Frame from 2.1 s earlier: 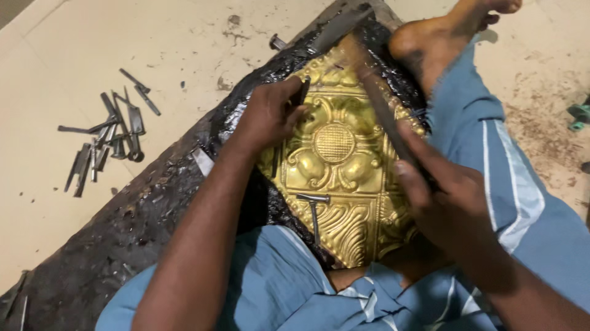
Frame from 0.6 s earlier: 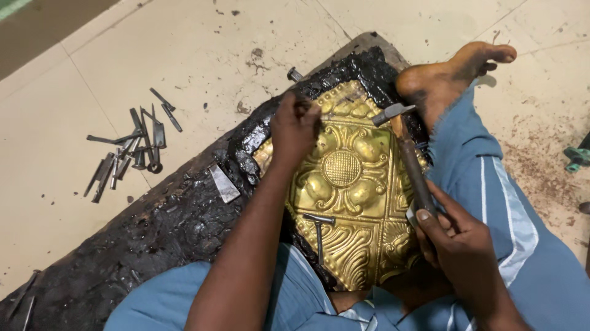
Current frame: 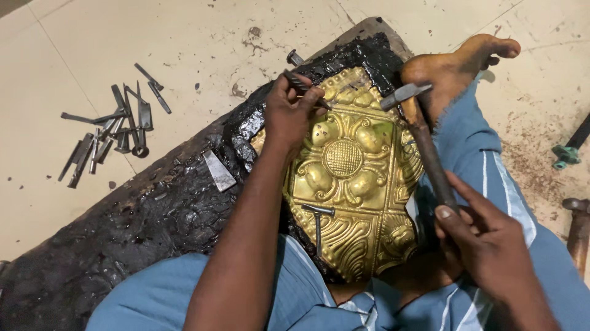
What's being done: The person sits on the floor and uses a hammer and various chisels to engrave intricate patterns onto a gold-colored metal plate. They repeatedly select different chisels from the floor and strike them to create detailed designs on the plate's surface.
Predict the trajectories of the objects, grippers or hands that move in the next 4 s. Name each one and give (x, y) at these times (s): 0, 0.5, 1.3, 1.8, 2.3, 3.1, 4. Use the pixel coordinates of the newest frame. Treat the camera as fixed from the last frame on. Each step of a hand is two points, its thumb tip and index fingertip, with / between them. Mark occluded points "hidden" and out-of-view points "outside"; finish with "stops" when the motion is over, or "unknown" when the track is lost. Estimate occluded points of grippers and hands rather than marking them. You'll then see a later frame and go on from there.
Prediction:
wooden-handled cross-peen hammer: (426, 149) (436, 126) (469, 87) (502, 91) (355, 114) (416, 113) (443, 125)
long dark steel chisel: (307, 90) (314, 96) (328, 98) (323, 97) (323, 94) (307, 84) (336, 90)
left hand: (314, 91)/(308, 84) (325, 103)/(319, 93) (328, 108)/(324, 83) (328, 103)/(323, 90) (323, 106)/(322, 79) (315, 93)/(311, 84) (335, 103)/(340, 75)
right hand: (443, 214)/(452, 182) (458, 199)/(474, 150) (436, 180)/(447, 130) (479, 197)/(515, 132) (391, 189)/(379, 133) (440, 176)/(445, 136) (456, 200)/(476, 161)

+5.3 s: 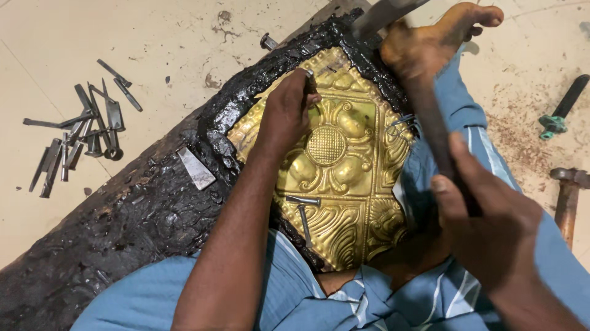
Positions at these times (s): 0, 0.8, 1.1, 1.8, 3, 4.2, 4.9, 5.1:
wooden-handled cross-peen hammer: (430, 115) (379, 128) (420, 125) (412, 104) (518, 80) (434, 88) (471, 104) (433, 148)
long dark steel chisel: (309, 81) (307, 84) (299, 80) (297, 81) (302, 85) (298, 90) (275, 72) (215, 73)
left hand: (308, 93)/(311, 76) (311, 88)/(312, 88) (307, 88)/(297, 76) (305, 91)/(299, 83) (310, 95)/(300, 89) (297, 101)/(300, 90) (289, 75)/(286, 77) (226, 65)/(223, 71)
right hand: (445, 186)/(462, 143) (401, 193)/(410, 160) (431, 198)/(452, 162) (429, 173)/(446, 128) (483, 153)/(520, 94) (440, 171)/(463, 120) (458, 195)/(490, 155) (424, 214)/(442, 180)

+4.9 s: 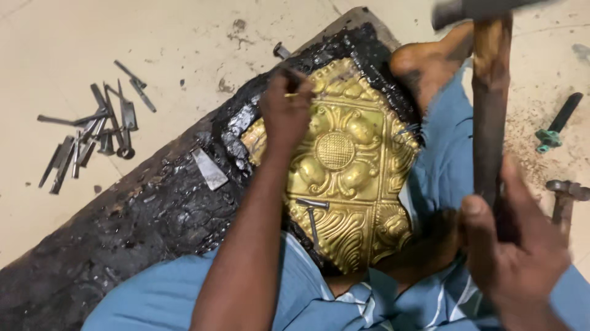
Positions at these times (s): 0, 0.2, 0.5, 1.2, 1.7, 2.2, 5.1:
wooden-handled cross-peen hammer: (490, 115) (447, 157) (429, 165) (412, 163) (403, 157) (404, 154) hidden
long dark steel chisel: (295, 78) (239, 76) (137, 137) (168, 201) (167, 206) stops
flat steel wedge: (209, 168) (209, 168) (209, 168) (209, 168) (209, 168) (208, 163) (224, 173)
left hand: (308, 82)/(305, 83) (249, 69)/(246, 76) (163, 150)/(153, 156) (160, 205)/(139, 208) (61, 182)/outside (270, 193)/(259, 149) (82, 128)/(90, 128)
right hand: (475, 202)/(506, 164) (437, 221)/(455, 188) (427, 223)/(439, 191) (411, 215)/(416, 184) (406, 212)/(414, 186) (405, 209)/(411, 184) unknown

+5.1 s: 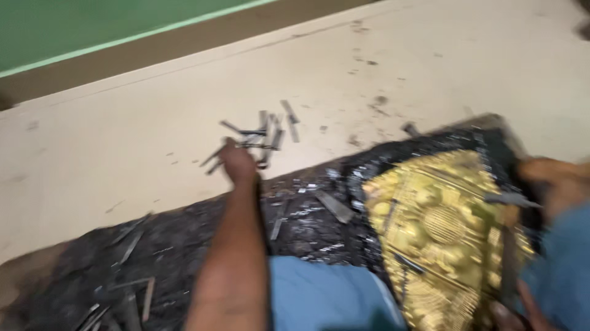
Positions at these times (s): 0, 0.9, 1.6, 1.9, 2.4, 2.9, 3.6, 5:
wooden-handled cross-peen hammer: hidden (516, 266) (556, 266) (516, 249) (466, 232) (468, 217) (497, 225) (506, 219)
steel punch with shiny round head: hidden hidden (384, 207) (393, 183) (384, 186) (390, 188) stops
left hand: (232, 141)/(234, 143) (405, 214)/(412, 209) (402, 216)/(402, 205) (400, 192)/(398, 174) (390, 193)/(389, 173) (396, 191)/(382, 162) (393, 192)/(382, 163) (392, 202)/(386, 168)

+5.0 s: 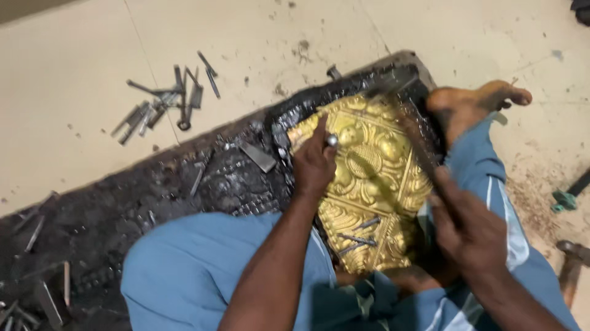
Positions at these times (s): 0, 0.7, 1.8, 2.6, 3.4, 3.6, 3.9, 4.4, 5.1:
wooden-handled cross-peen hammer: (420, 149) (393, 173) (432, 160) (420, 169) (532, 199) (396, 179) (399, 186) (451, 173) (398, 178)
steel punch with shiny round head: (331, 141) (338, 149) (337, 148) (343, 144) (349, 156) (348, 157) (348, 157) (328, 130) (329, 146)
left hand: (331, 154)/(322, 121) (336, 151)/(328, 120) (339, 154)/(339, 122) (340, 156)/(341, 124) (341, 155)/(348, 123) (342, 154)/(350, 122) (337, 154)/(352, 122) (331, 142)/(331, 121) (325, 154)/(324, 112)
right hand: (437, 210)/(444, 180) (421, 229)/(419, 192) (449, 218)/(462, 187) (435, 218)/(443, 189) (451, 229)/(466, 216) (428, 225)/(434, 199) (436, 224)/(440, 199) (445, 217)/(456, 192) (426, 219)/(427, 188)

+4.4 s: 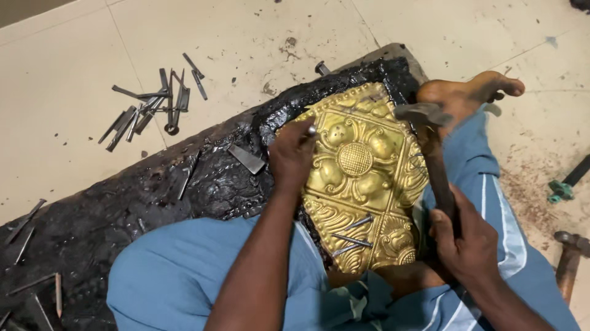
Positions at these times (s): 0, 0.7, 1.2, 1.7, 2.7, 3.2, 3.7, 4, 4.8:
wooden-handled cross-peen hammer: (436, 170) (383, 177) (376, 169) (436, 172) (386, 167) (468, 172) (397, 196) (425, 198) (384, 140)
steel punch with shiny round head: (312, 131) (314, 147) (319, 154) (321, 152) (327, 150) (331, 153) (330, 160) (334, 156) (304, 132)
left hand: (315, 142)/(314, 121) (310, 154)/(307, 112) (315, 155)/(312, 113) (318, 155)/(314, 118) (325, 155)/(324, 119) (327, 159)/(327, 123) (322, 157)/(332, 122) (325, 159)/(333, 125) (307, 141)/(299, 109)
right hand: (431, 214)/(441, 189) (411, 218)/(412, 186) (411, 222)/(413, 189) (435, 221)/(441, 197) (418, 220)/(421, 191) (439, 220)/(448, 201) (424, 220)/(430, 204) (428, 218)/(432, 201) (409, 189)/(416, 150)

